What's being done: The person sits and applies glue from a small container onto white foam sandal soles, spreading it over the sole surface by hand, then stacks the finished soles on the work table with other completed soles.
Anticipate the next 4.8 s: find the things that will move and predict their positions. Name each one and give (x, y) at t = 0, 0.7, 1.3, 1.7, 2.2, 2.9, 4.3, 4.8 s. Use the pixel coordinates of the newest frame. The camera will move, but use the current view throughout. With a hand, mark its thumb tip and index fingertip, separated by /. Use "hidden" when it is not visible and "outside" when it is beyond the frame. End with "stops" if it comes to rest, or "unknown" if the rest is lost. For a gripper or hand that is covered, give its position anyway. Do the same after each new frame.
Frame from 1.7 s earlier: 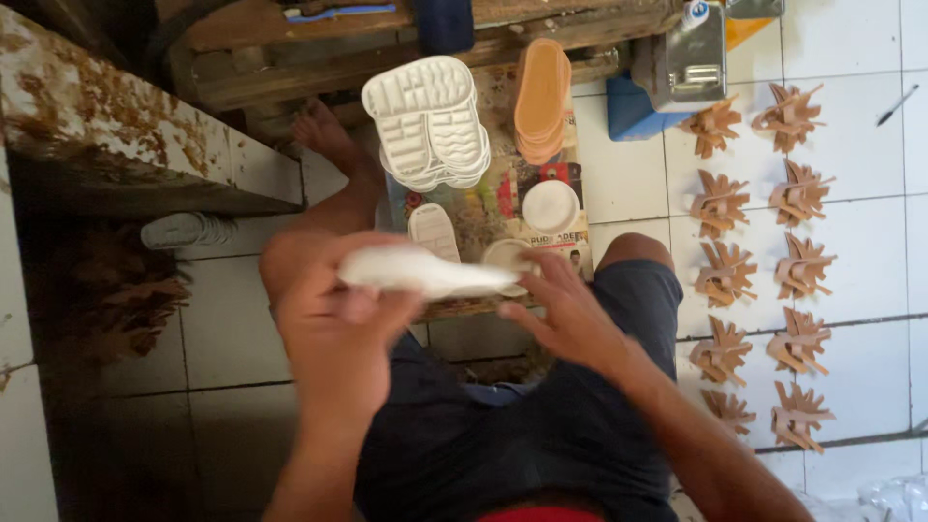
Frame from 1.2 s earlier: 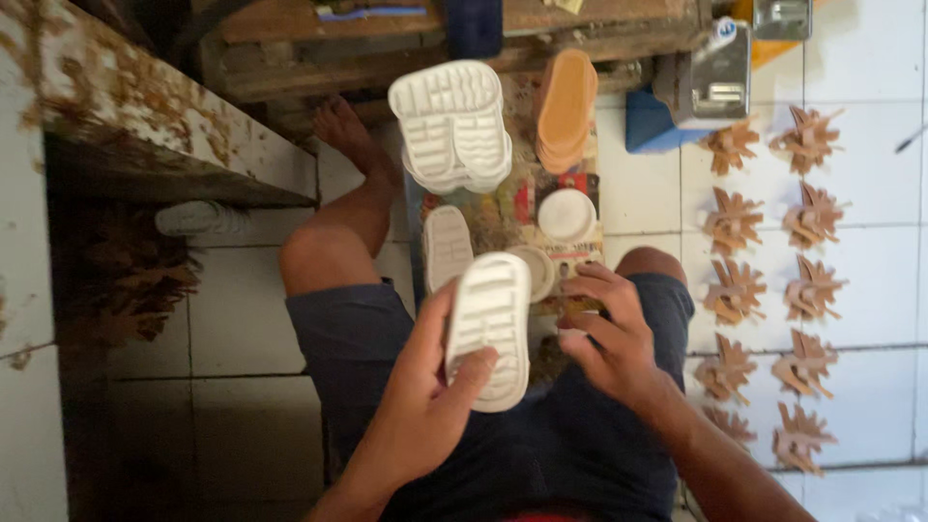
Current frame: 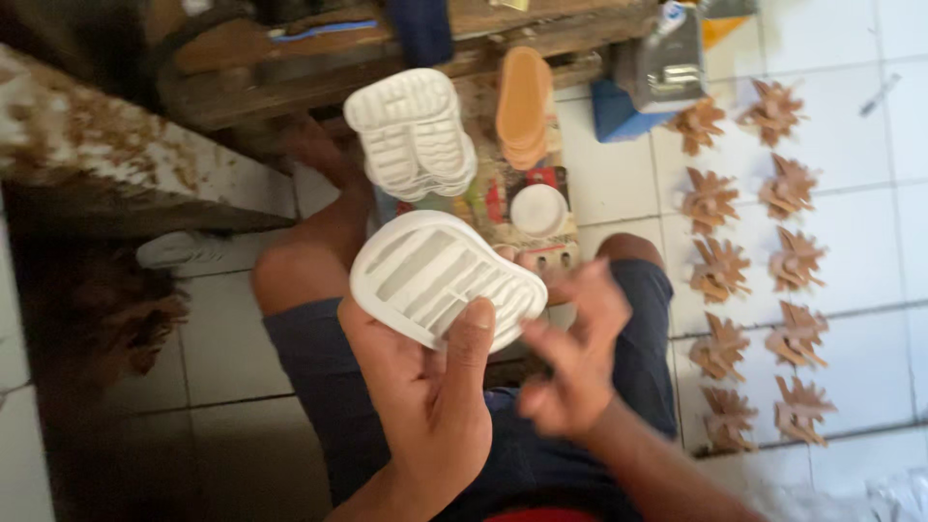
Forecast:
white foam sandal sole: (447, 283) (477, 330) (482, 303) (474, 300) (495, 331) (436, 248) (412, 154) (412, 154)
white foam sandal sole: (406, 258) (406, 258) (406, 258) (406, 258) (406, 258) (406, 258) (447, 326) (531, 416)
left hand: (481, 318)/(424, 271) (419, 312)/(490, 249) (455, 271)/(492, 222) (459, 292)/(490, 237) (467, 335)/(482, 262) (380, 249)/(396, 222) (458, 336)/(453, 286) (509, 394)/(508, 318)
right hand: (518, 409)/(519, 320) (634, 370)/(511, 328) (485, 405)/(497, 294) (468, 374)/(489, 263) (508, 410)/(530, 302) (542, 251)/(529, 216) (534, 348)/(532, 306) (566, 435)/(559, 309)

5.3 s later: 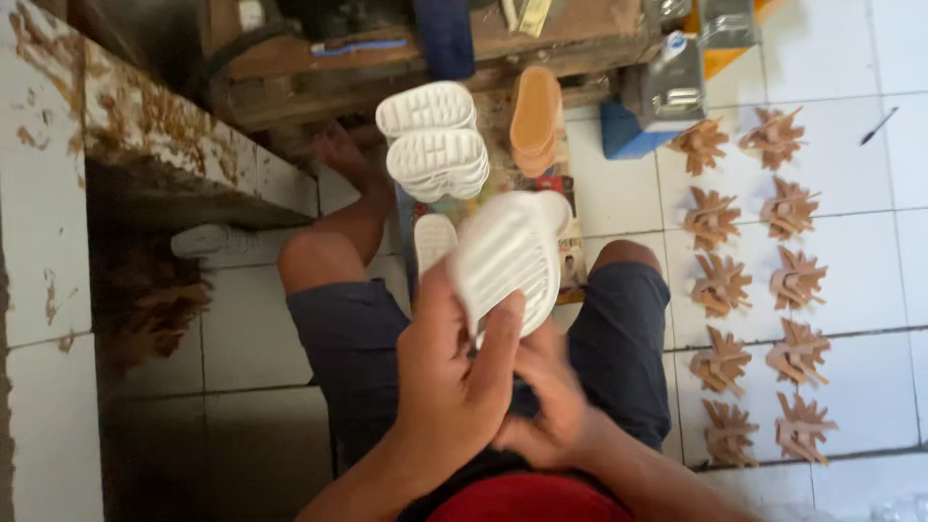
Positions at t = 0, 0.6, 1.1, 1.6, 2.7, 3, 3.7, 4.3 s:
white foam sandal sole: (508, 268) (399, 324) (483, 355) (517, 305) (528, 293) (521, 308) (504, 315) (448, 293)
left hand: (515, 305)/(495, 258) (403, 317)/(410, 284) (494, 390)/(500, 316) (512, 346)/(519, 272) (495, 319)/(517, 251) (480, 304)/(518, 251) (462, 328)/(490, 269) (404, 289)/(456, 259)
right hand: (515, 434)/(506, 341) (514, 303)/(518, 276) (565, 478)/(519, 354) (553, 398)/(547, 309) (538, 439)/(515, 344) (494, 403)/(521, 292) (506, 417)/(531, 319) (483, 424)/(494, 337)

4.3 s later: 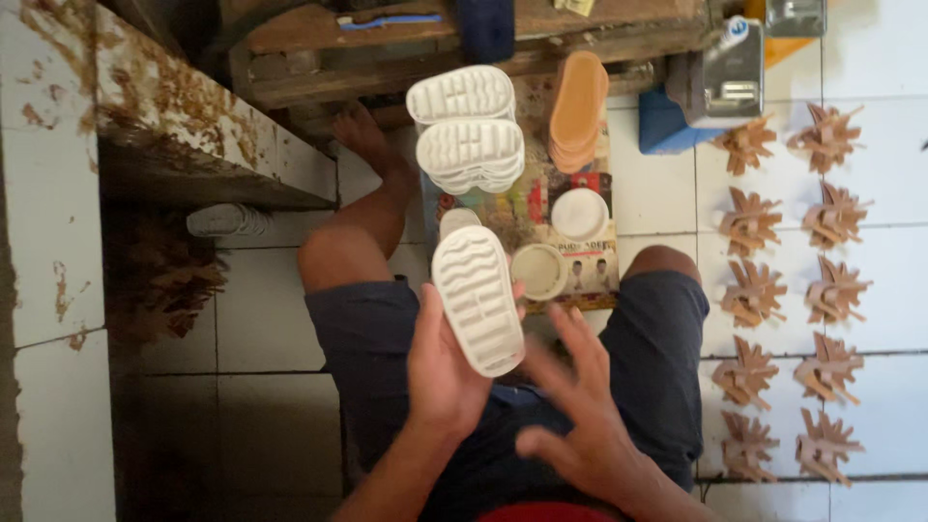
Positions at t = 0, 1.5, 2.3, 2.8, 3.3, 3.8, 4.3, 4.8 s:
white foam sandal sole: (478, 300) (441, 120) stops
white foam sandal sole: (460, 222) (466, 276) (546, 357) (536, 269) (408, 278) (534, 356) (552, 315) (525, 283)
left hand: (429, 290)/(484, 259) (466, 247)/(471, 230) (543, 373)/(543, 295) (549, 311)/(514, 227) (405, 268)/(392, 235) (521, 379)/(530, 318) (545, 349)/(542, 288) (542, 312)/(507, 249)
right hand: (505, 435)/(521, 345) (532, 297)/(535, 261) (588, 419)/(564, 314) (526, 412)/(541, 323) (535, 299)/(539, 261) (600, 420)/(585, 322) (577, 422)/(575, 333) (565, 387)/(571, 313)

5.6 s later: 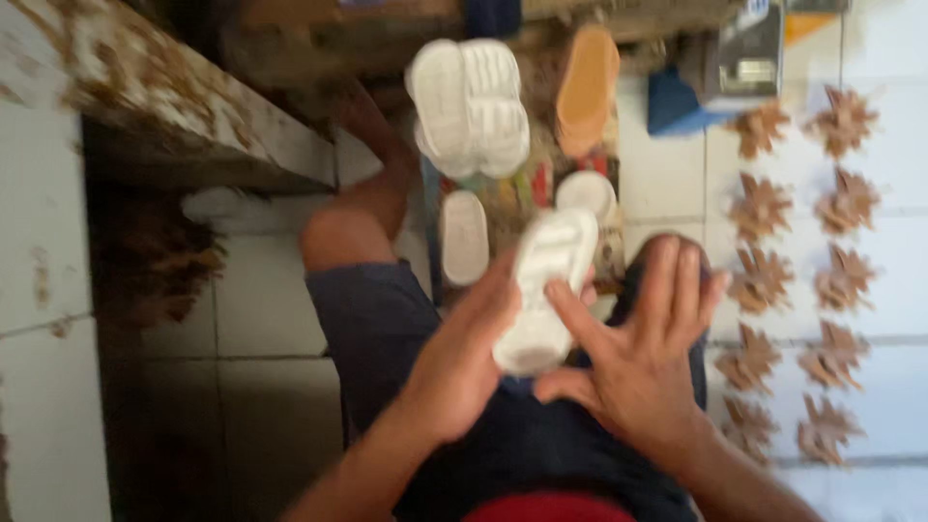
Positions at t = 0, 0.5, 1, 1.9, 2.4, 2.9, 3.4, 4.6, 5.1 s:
white foam sandal sole: (545, 291) (547, 289) (512, 272) (538, 230) (497, 92) stops
white foam sandal sole: (464, 236) (464, 236) (464, 236) (464, 236) (474, 239) (476, 265) (537, 341) (419, 284) (526, 360)
left hand: (501, 278)/(540, 235) (508, 267)/(530, 230) (479, 267)/(516, 212) (509, 257)/(516, 204) (486, 244)/(454, 188) (463, 257)/(478, 238) (532, 368)/(543, 311) (413, 285)/(409, 233) (523, 382)/(532, 305)
right hand: (525, 401)/(542, 302) (510, 376)/(543, 262) (493, 422)/(504, 332) (527, 309)/(592, 231) (485, 181)/(549, 98) (535, 287)/(538, 254) (583, 413)/(576, 307) (535, 290)/(538, 246) (596, 417)/(582, 317)

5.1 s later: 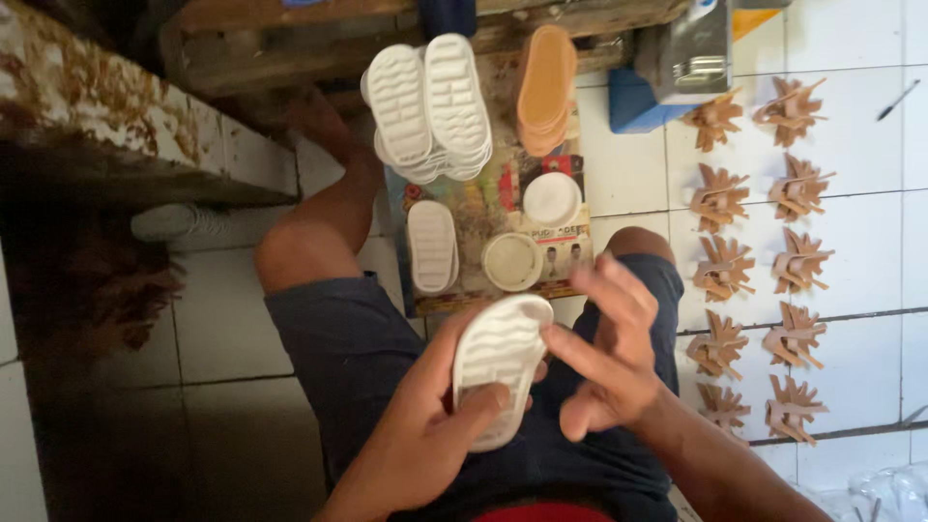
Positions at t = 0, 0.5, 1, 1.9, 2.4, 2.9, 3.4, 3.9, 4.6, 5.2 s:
white foam sandal sole: (499, 371) (517, 336) (514, 281) (528, 302) (530, 289) (503, 246) (487, 274) (483, 320) (427, 80) (415, 63)
left hand: (499, 391)/(504, 311) (525, 362)/(528, 281) (530, 313)/(505, 222) (457, 298)/(510, 246) (485, 265)/(518, 222) (463, 227)/(515, 184) (434, 269)/(481, 213) (429, 301)/(476, 265) (367, 32)/(360, 15) (422, 197)/(400, 171)
right hand: (573, 420)/(554, 319) (565, 437)/(553, 337) (519, 431)/(534, 333) (514, 439)/(520, 330) (490, 402)/(512, 292) (484, 417)/(489, 315) (480, 423)/(493, 321) (466, 440)/(473, 338) (479, 64)/(503, 26) (500, 247)/(500, 201)

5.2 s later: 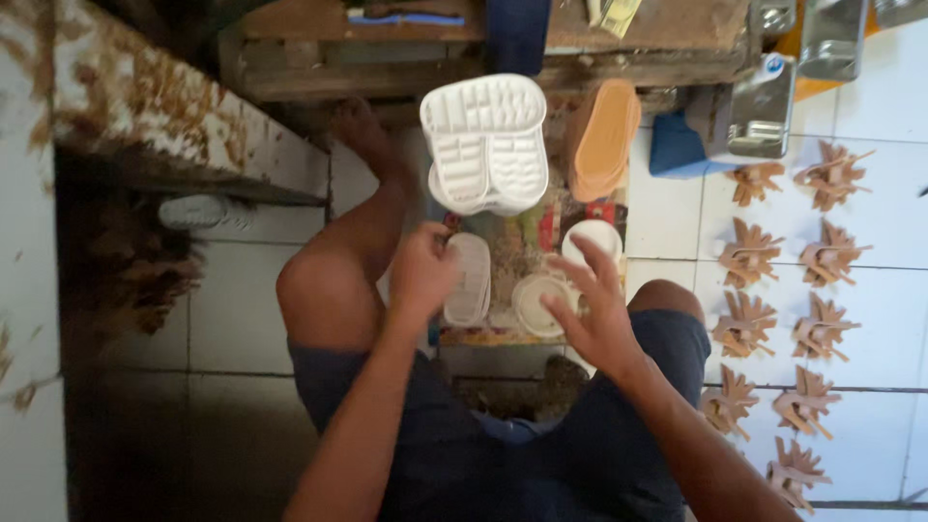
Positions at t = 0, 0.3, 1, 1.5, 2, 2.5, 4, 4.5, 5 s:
white foam sandal sole: (467, 280) (484, 289) (583, 455) (626, 439) (614, 425) (409, 394) (659, 520) (618, 490) (632, 504)
left hand: (459, 227)/(441, 197) (476, 272)/(470, 227) (537, 448)/(540, 382) (569, 421)/(563, 351) (522, 364)/(529, 319) (393, 334)/(401, 301) (567, 403)/(520, 321) (547, 397)/(540, 299) (514, 384)/(569, 311)
right hand: (535, 291)/(541, 245) (523, 331)/(527, 280) (613, 512)/(596, 383) (612, 511)/(617, 390) (548, 408)/(530, 359) (548, 344)/(559, 322) outside/(537, 410) outside/(580, 414) (575, 511)/(569, 398)

